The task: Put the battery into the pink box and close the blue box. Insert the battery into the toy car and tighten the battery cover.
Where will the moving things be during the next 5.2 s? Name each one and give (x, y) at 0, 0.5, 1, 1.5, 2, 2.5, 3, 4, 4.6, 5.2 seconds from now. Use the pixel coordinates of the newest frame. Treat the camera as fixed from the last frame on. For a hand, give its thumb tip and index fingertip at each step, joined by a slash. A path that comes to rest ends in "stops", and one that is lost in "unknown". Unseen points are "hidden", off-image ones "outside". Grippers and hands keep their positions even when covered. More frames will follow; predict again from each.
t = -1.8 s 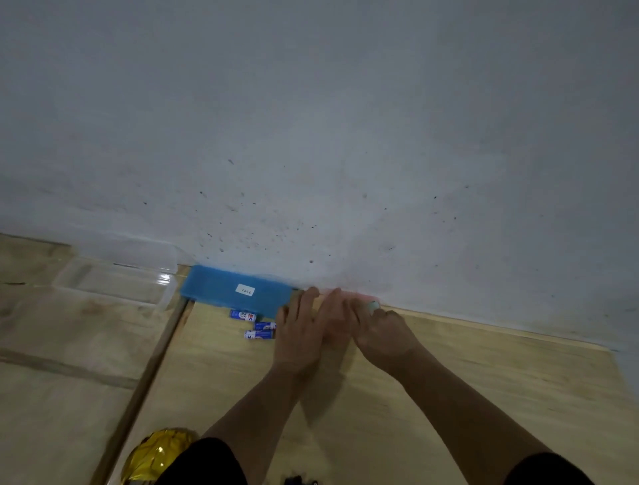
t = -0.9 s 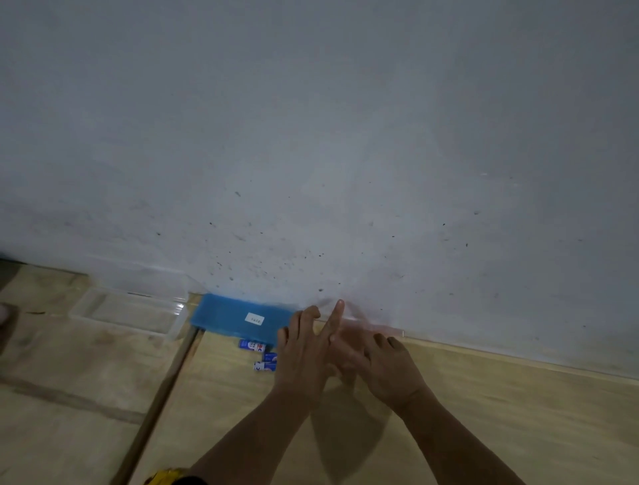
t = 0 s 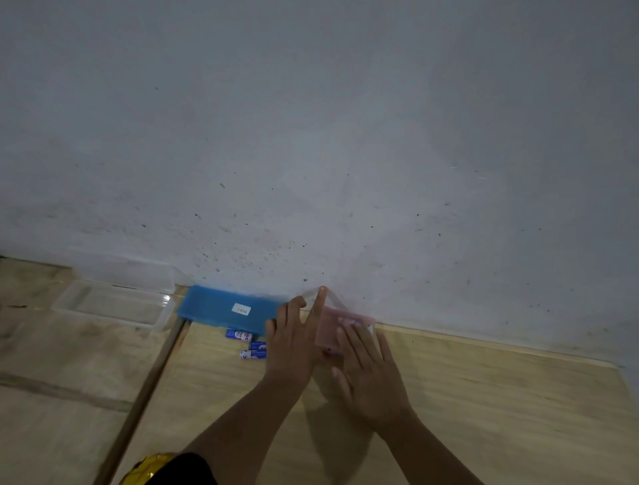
blue AA battery: (239, 335) (239, 335) (239, 335) (228, 335) hidden hidden hidden outside outside outside
gold toy car: (146, 470) (146, 470) (146, 470) (146, 470) (146, 470) (146, 470) (146, 470) outside outside outside
left hand: (331, 343)/(319, 288) (304, 351)/(302, 287) (197, 363)/(214, 319) (193, 328)/(214, 297) (193, 319)/(211, 290) (181, 350)/(191, 303) outside/(130, 405) outside/(15, 447) outside outside/(50, 454)
right hand: (337, 358)/(343, 328) (335, 350)/(339, 335) (262, 382)/(255, 341) (212, 365)/(217, 330) (216, 360)/(231, 346) (183, 373)/(226, 333) outside/(146, 461) outside outside (36, 459)/(75, 440)

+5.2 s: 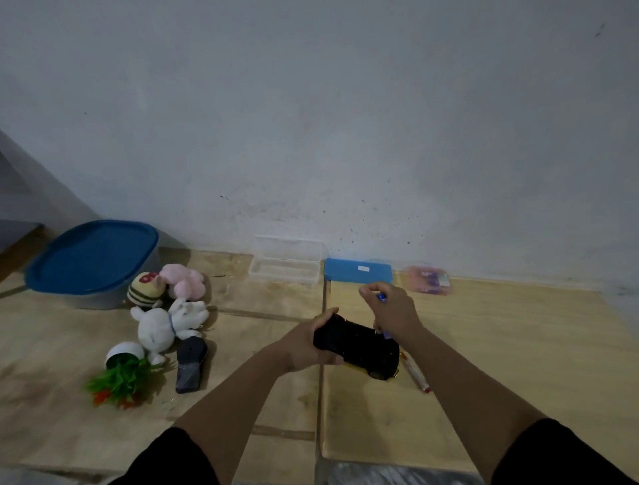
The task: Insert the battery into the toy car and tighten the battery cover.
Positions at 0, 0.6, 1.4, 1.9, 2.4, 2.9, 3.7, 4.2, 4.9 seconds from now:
blue AA battery: (385, 330) (354, 298) (354, 284) (359, 286) (344, 291) (344, 287) (340, 288) (346, 287) (347, 287)
blue AA battery: hidden hidden hidden (365, 287) (351, 292) (357, 277) (357, 280) (355, 290) (354, 288)
gold toy car: (356, 346) (353, 318) (350, 290) (346, 294) (342, 295) (343, 293) (341, 291) (343, 292) (347, 293)
left hand: (345, 361)/(336, 307) (352, 327)/(339, 283) (357, 299)/(340, 262) (361, 302)/(343, 266) (349, 306)/(331, 265) (347, 305)/(328, 263) (344, 302)/(327, 262) (349, 304)/(330, 260) (349, 304)/(329, 261)
right hand: (361, 287)/(361, 289) (360, 273)/(355, 269) (360, 288)/(350, 267) (366, 271)/(352, 252) (352, 290)/(342, 277) (358, 276)/(348, 256) (356, 275)/(361, 262) (346, 286)/(350, 258) (358, 261)/(357, 250)

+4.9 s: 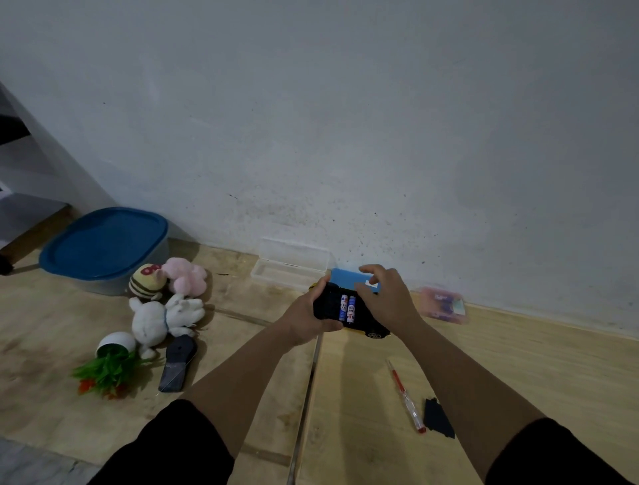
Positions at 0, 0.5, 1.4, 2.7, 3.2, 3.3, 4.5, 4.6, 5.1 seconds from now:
blue AA battery: (343, 307) (345, 308) (341, 303) (341, 291) (362, 327) (369, 332) (398, 351) (398, 351) (404, 349)
blue AA battery: (351, 309) (353, 310) (349, 304) (342, 301) (361, 335) (367, 340) (397, 359) (398, 359) (404, 357)
blue AA battery: hidden (353, 292) (360, 298) (344, 310) (359, 342) (366, 349) (398, 367) (398, 367) (404, 365)
gold toy car: (349, 309) (350, 308) (346, 304) (344, 302) (363, 340) (369, 345) (397, 361) (398, 361) (404, 360)
black battery cover: (438, 418) (438, 418) (438, 418) (438, 418) hidden hidden (442, 415) (442, 415) (449, 346)
left hand: (343, 326)/(328, 276) (344, 325)/(329, 275) (341, 323)/(324, 272) (344, 299)/(335, 257) (369, 348)/(362, 298) (374, 361)/(370, 303) (410, 381)/(384, 325) (410, 381)/(385, 326) (415, 379)/(392, 322)
right hand: (358, 281)/(360, 268) (357, 288)/(352, 275) (357, 290)/(362, 281) (342, 294)/(353, 253) (366, 330)/(365, 304) (373, 337)/(372, 309) (438, 420)/(433, 362) (438, 419)/(431, 362) (450, 336)/(449, 289)

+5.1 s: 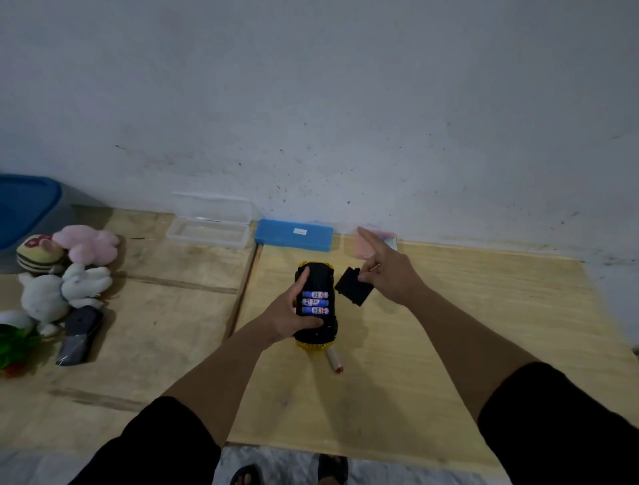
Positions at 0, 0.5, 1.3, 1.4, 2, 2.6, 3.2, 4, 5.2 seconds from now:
gold toy car: (316, 305) (314, 296) (307, 293) (308, 292) (282, 295) (259, 321) (222, 308) (214, 309) (224, 311)
black battery cover: (353, 286) (312, 290) (304, 287) (303, 288) (277, 291) (253, 317) (193, 310) (181, 311) (191, 313)
red and clear screwdriver: (334, 360) (334, 360) (334, 360) (334, 360) (334, 360) (322, 330) (257, 280) (250, 257) (262, 263)
left hand: (324, 323)/(307, 268) (322, 315)/(307, 258) (315, 285)/(301, 248) (314, 286)/(300, 247) (284, 283)/(273, 250) (265, 306)/(257, 273) (225, 297)/(226, 256) (215, 297)/(217, 256) (226, 299)/(227, 255)
right hand: (360, 275)/(358, 227) (316, 279)/(297, 235) (306, 273)/(289, 229) (306, 272)/(290, 228) (293, 285)/(297, 232) (324, 332)/(318, 281) (249, 283)/(248, 280) (241, 251)/(252, 234) (255, 245)/(266, 218)

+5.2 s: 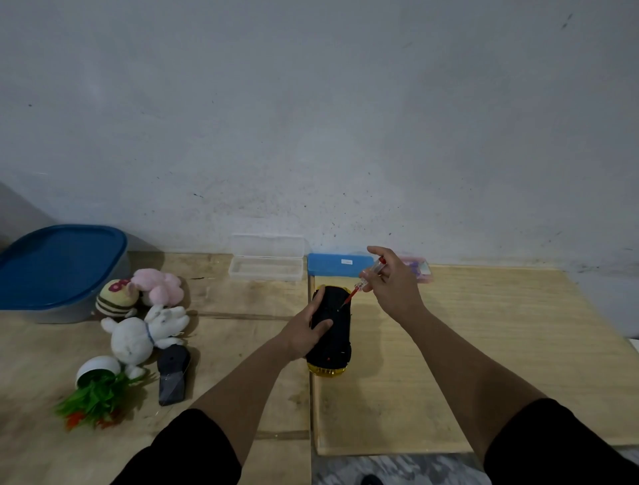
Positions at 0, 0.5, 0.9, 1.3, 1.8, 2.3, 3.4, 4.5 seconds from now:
gold toy car: (329, 330) (327, 335) (330, 341) (327, 342) (334, 340) (334, 332) (335, 328) (348, 342)
black battery cover: (332, 327) (330, 330) (333, 336) (330, 336) (337, 335) (337, 327) (338, 324) (351, 337)
red and clear screwdriver: (362, 284) (355, 289) (353, 293) (353, 290) (345, 283) (344, 272) (346, 264) (353, 280)
left hand: (334, 318)/(322, 282) (330, 317)/(316, 287) (336, 325)/(324, 291) (332, 325)/(320, 291) (339, 325)/(330, 292) (341, 317)/(332, 286) (338, 314)/(328, 282) (352, 325)/(346, 295)
right hand: (364, 269)/(367, 247) (352, 283)/(342, 267) (339, 285)/(342, 281) (350, 273)/(339, 253) (339, 274)/(332, 259) (337, 259)/(336, 244) (339, 250)/(333, 240) (341, 266)/(334, 256)

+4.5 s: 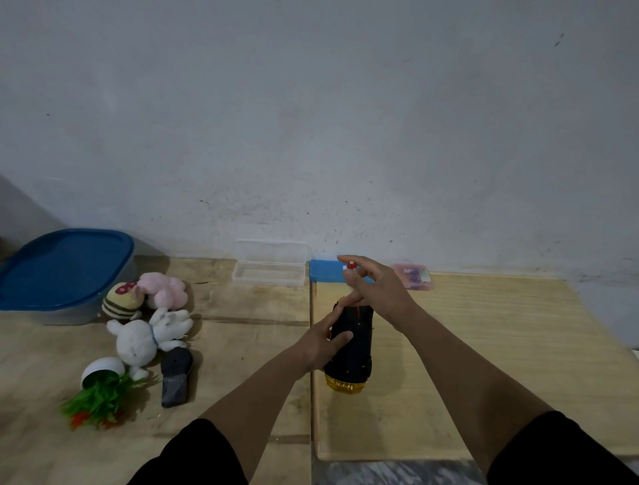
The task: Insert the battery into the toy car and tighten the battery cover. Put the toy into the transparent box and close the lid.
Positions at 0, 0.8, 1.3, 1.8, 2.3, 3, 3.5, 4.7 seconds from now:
gold toy car: (349, 346) (346, 349) (337, 336) (350, 330) (339, 332) (332, 366) (343, 388) (343, 388)
black battery cover: (352, 341) (350, 346) (342, 333) (354, 330) hidden hidden hidden hidden
red and clear screwdriver: (354, 282) (375, 290) (383, 285) (374, 320) (386, 323) (389, 328) (283, 271) hidden
left hand: (353, 329)/(347, 299) (356, 335)/(343, 300) (342, 324)/(330, 288) (343, 313)/(345, 312) (359, 327)/(331, 292) (359, 357)/(324, 334) (261, 291)/(247, 240) (244, 283)/(253, 252)
right hand: (343, 271)/(336, 261) (349, 285)/(354, 265) (368, 273)/(358, 264) (353, 317)/(353, 287) (365, 317)/(385, 290) (380, 328)/(376, 302) (276, 272)/(274, 255) (267, 278)/(279, 276)

